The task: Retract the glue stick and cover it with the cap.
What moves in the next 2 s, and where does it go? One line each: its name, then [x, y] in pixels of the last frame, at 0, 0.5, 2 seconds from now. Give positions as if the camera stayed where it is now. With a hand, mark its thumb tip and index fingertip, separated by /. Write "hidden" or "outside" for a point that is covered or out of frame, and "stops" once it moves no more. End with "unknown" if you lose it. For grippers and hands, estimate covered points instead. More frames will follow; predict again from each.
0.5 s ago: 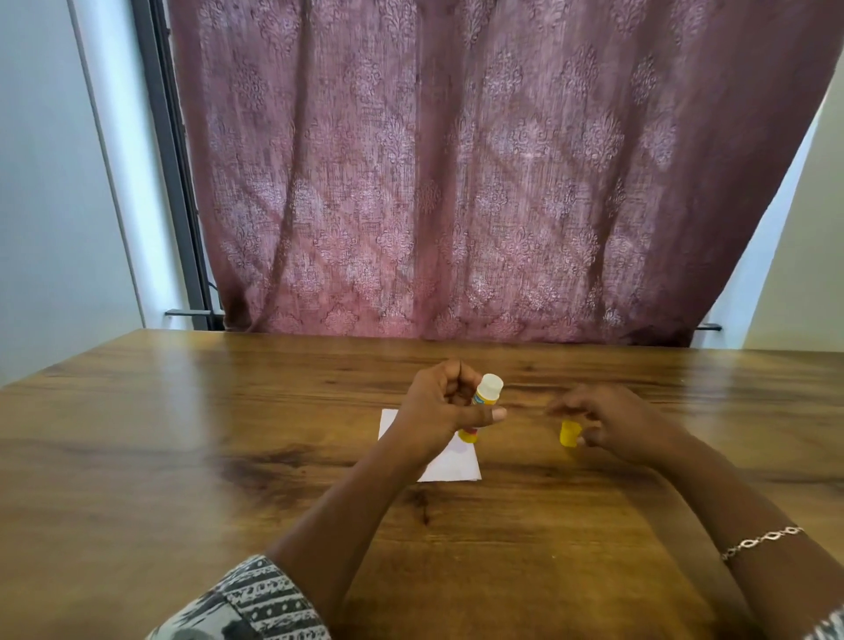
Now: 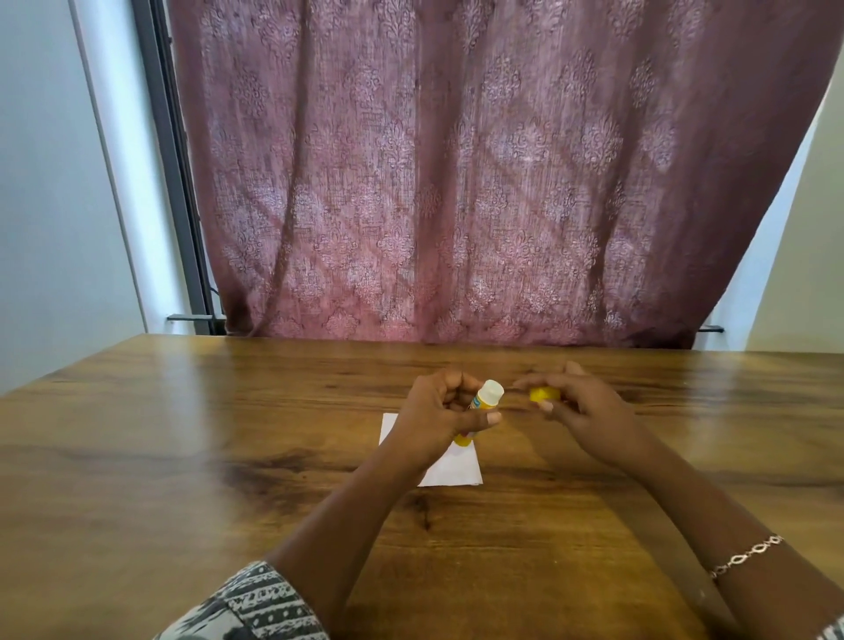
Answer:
yellow glue stick cap: [545, 395] [514, 385] [523, 396]
left hand: [502, 418]/[497, 398] [503, 416]/[511, 401] [516, 432]/[506, 404]
right hand: [534, 401]/[510, 384] [515, 395]/[496, 370] [503, 399]/[515, 403]

